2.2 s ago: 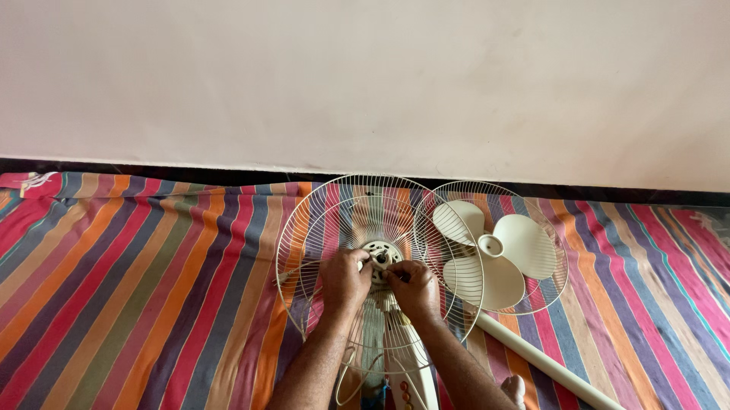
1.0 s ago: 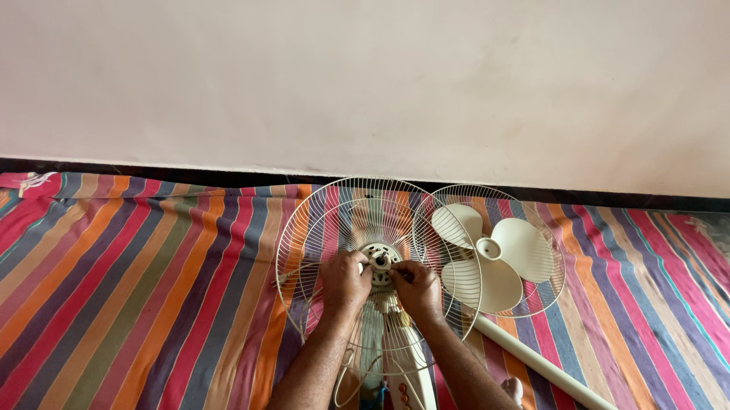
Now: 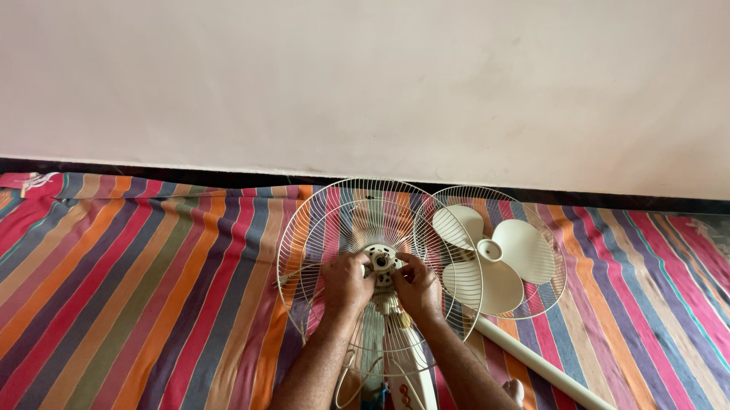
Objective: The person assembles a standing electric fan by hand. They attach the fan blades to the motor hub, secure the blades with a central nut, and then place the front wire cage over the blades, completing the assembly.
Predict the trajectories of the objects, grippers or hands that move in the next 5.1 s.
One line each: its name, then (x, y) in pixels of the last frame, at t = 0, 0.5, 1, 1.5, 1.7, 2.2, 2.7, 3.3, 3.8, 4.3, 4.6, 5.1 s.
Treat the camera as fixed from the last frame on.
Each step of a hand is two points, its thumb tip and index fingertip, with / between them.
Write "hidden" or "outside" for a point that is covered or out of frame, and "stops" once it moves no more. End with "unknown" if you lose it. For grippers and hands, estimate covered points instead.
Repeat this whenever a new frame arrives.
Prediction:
right hand: (393, 271)/(399, 258) (394, 271)/(396, 266) (387, 278)/(389, 273) (395, 275)/(400, 255) (392, 274)/(395, 256) (392, 275)/(395, 261) (391, 274)/(394, 265) (392, 273)/(393, 267) (390, 273)/(391, 245) (390, 273)/(389, 255) (388, 275)/(392, 261) (389, 277)/(392, 263)

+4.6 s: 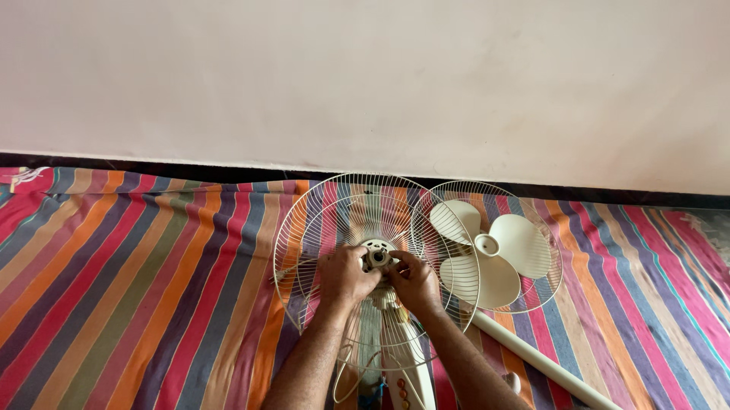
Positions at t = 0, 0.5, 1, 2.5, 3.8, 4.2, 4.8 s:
left hand: (375, 276)/(366, 256) (367, 268)/(364, 259) (366, 263)/(362, 257) (368, 265)/(362, 257) (377, 268)/(362, 251) (373, 268)/(366, 254) (370, 266)/(362, 257)

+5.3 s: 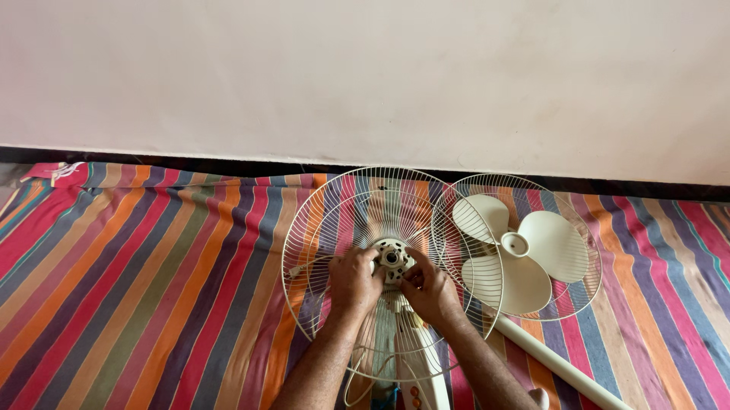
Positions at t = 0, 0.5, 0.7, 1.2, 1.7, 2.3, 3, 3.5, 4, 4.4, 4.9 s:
right hand: (404, 283)/(407, 251) (403, 281)/(404, 268) (404, 281)/(403, 269) (406, 281)/(412, 255) (404, 279)/(407, 259) (403, 281)/(405, 271) (405, 281)/(412, 256) (404, 280)/(406, 265) (403, 280)/(405, 267) (406, 275)/(410, 256) (403, 273)/(397, 250)

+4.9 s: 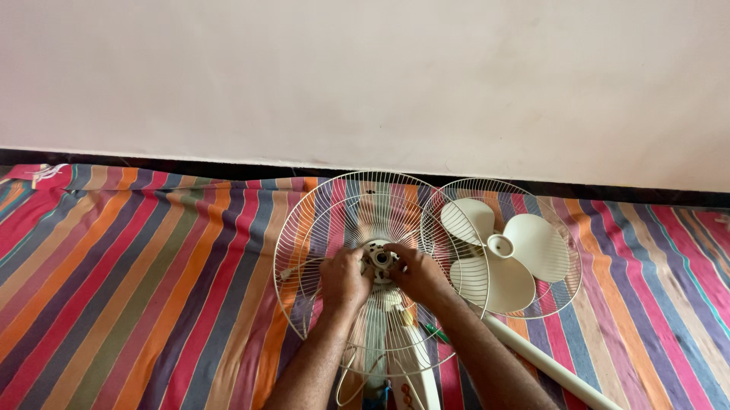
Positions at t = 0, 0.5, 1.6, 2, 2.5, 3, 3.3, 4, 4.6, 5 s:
right hand: (391, 272)/(385, 250) (381, 270)/(394, 255) (392, 274)/(384, 249) (385, 271)/(393, 256) (396, 275)/(397, 246) (393, 269)/(383, 244) (387, 271)/(383, 249) (374, 265)/(400, 257) (383, 267)/(376, 242) (382, 270)/(379, 247)

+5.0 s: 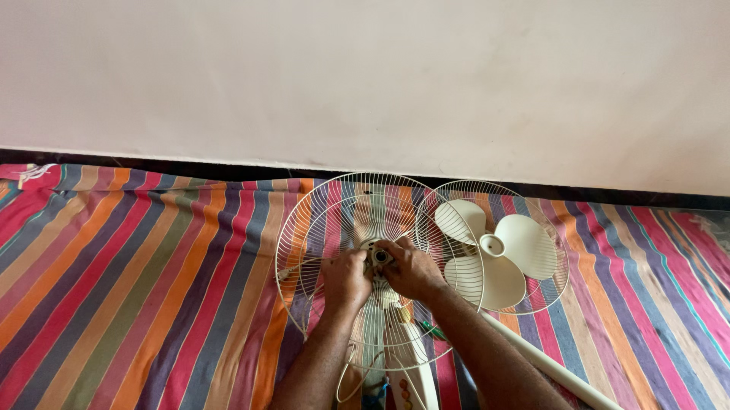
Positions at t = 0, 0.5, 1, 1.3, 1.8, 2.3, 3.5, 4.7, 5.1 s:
left hand: (360, 273)/(364, 255) (358, 272)/(363, 249) (360, 270)/(364, 255) (359, 271)/(363, 257) (365, 263)/(361, 253) (364, 264)/(359, 258) (380, 271)/(364, 251) (365, 272)/(368, 264) (364, 271)/(367, 265)

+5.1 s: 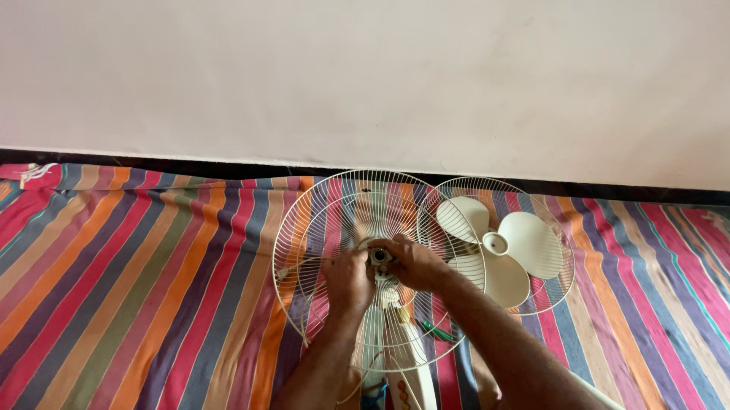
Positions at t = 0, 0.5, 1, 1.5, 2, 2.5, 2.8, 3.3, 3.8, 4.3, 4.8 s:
left hand: (365, 270)/(369, 264) (364, 266)/(366, 251) (358, 263)/(361, 249) (369, 261)/(360, 253) (369, 267)/(365, 255) (369, 271)/(365, 254) (369, 272)/(365, 253) (376, 270)/(364, 250) (383, 269)/(366, 250) (369, 268)/(371, 249) (371, 266)/(370, 248)
right hand: (384, 264)/(372, 241) (378, 264)/(382, 241) (384, 263)/(374, 241) (392, 264)/(383, 241) (391, 262)/(385, 241) (388, 266)/(387, 241) (388, 266)/(389, 243) (381, 269)/(391, 248) (388, 263)/(389, 249) (386, 263)/(394, 253) (386, 266)/(392, 243)

